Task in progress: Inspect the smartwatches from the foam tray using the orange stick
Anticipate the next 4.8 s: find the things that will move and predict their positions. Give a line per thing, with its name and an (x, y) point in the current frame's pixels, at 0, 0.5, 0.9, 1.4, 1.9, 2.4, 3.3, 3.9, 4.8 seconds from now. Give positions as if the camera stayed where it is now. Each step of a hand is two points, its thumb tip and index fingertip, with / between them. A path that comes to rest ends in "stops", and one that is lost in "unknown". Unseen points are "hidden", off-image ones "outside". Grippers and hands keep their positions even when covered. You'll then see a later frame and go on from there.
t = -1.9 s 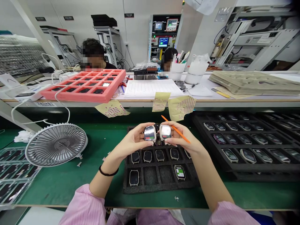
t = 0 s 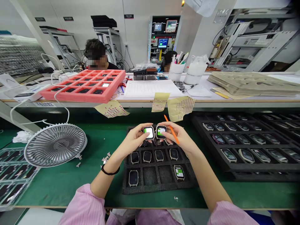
orange stick: (172, 129) (172, 129) (171, 128) (172, 128) (170, 129) (172, 128) (171, 128) (173, 128) (166, 132)
silver smartwatch: (149, 133) (148, 136) (149, 133) (148, 134) (149, 132) (149, 133) (150, 132) (149, 131) (153, 137)
left hand: (152, 133)/(153, 125) (153, 130)/(154, 130) (155, 139)/(154, 127) (152, 131)/(155, 127) (152, 134)/(152, 123) (152, 131)/(154, 126) (152, 135)/(152, 123) (152, 135)/(152, 122) (155, 138)/(159, 129)
right hand: (161, 132)/(158, 126) (162, 130)/(158, 127) (161, 132)/(157, 126) (162, 128)/(159, 128) (159, 137)/(157, 127) (160, 128)/(160, 128) (159, 134)/(159, 126) (163, 128)/(159, 124) (157, 141)/(150, 129)

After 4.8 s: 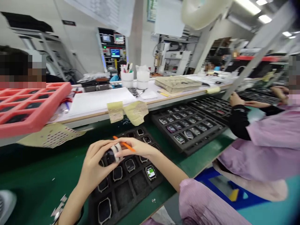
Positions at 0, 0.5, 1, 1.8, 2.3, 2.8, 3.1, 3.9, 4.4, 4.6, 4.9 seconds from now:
orange stick: (124, 144) (125, 143) (124, 144) (142, 148) (143, 153) (141, 155) (142, 154) (126, 149) (133, 155) (144, 158) (146, 179)
silver smartwatch: (112, 155) (120, 153) (111, 156) (95, 162) (95, 164) (98, 163) (99, 163) (100, 163) (101, 181) (97, 189) (120, 201)
silver smartwatch: (118, 150) (121, 150) (122, 151) (103, 156) (103, 158) (106, 157) (106, 158) (106, 158) (111, 171) (124, 173) (134, 188)
right hand: (114, 159)/(108, 147) (120, 158)/(110, 147) (117, 159)/(109, 146) (144, 136)/(128, 153) (142, 141)/(126, 156) (140, 144)/(124, 161) (142, 142)/(127, 160) (112, 158)/(127, 152) (118, 163)/(134, 159) (131, 163)/(143, 164) (136, 181)/(145, 183)

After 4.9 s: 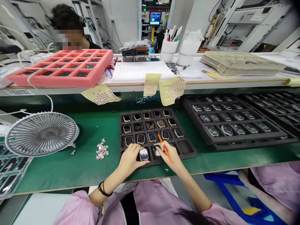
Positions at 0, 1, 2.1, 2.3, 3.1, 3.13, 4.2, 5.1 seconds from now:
orange stick: (165, 149) (182, 145) (157, 113) (160, 111) (174, 105) (174, 105) (172, 105) (172, 106)
silver smartwatch: (169, 148) (170, 142) (146, 117) (144, 115) (140, 111) (140, 111) (142, 110) (139, 111)
left hand: (147, 160)/(143, 150) (169, 150)/(171, 141) (145, 123)/(146, 110) (144, 121)/(144, 108) (144, 112)/(144, 103) (144, 112)/(143, 103) (144, 113)/(143, 101) (139, 106)/(142, 103)
right hand: (157, 147)/(164, 152) (170, 144)/(180, 148) (146, 112)/(155, 118) (152, 108)/(157, 116) (164, 101)/(166, 109) (164, 101)/(166, 109) (162, 101)/(165, 110) (162, 102)/(164, 110)

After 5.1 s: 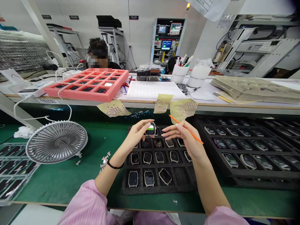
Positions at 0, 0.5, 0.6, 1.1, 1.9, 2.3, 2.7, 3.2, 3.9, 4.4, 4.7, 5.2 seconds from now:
orange stick: (186, 129) (186, 129) (186, 129) (185, 129) (184, 130) (184, 130) (184, 129) (184, 129) (180, 138) (181, 138) (182, 136) (194, 136)
silver smartwatch: (150, 129) (151, 126) (150, 126) (149, 129) (147, 129) (149, 126) (146, 125) (148, 125) (147, 128) (149, 130) (149, 129) (155, 134)
left hand: (152, 124)/(154, 121) (154, 130)/(153, 118) (154, 130)/(153, 118) (153, 126)/(154, 123) (150, 124)/(151, 124) (151, 130)/(152, 119) (152, 128)/(150, 119) (150, 124)/(150, 118) (154, 130)/(154, 123) (155, 131)/(155, 123) (158, 136)/(154, 118) (159, 143)/(158, 123)
right hand: (176, 124)/(177, 132) (176, 124)/(177, 132) (176, 124)/(177, 132) (175, 125)/(175, 133) (174, 125)/(175, 133) (174, 124)/(175, 133) (174, 124)/(176, 134) (179, 122)/(177, 133) (180, 128)/(168, 139) (182, 127)/(169, 137) (182, 126)/(170, 135) (198, 126)/(181, 133)

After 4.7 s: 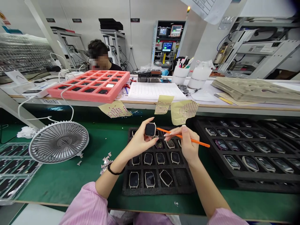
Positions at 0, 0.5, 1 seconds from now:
orange stick: (183, 137) (195, 137) (237, 164)
silver smartwatch: (150, 129) (156, 135) (183, 176)
left hand: (159, 137)/(155, 119) (160, 143)/(159, 123) (188, 186)/(185, 169)
right hand: (183, 127)/(171, 136) (198, 127)/(182, 134) (240, 153)/(216, 154)

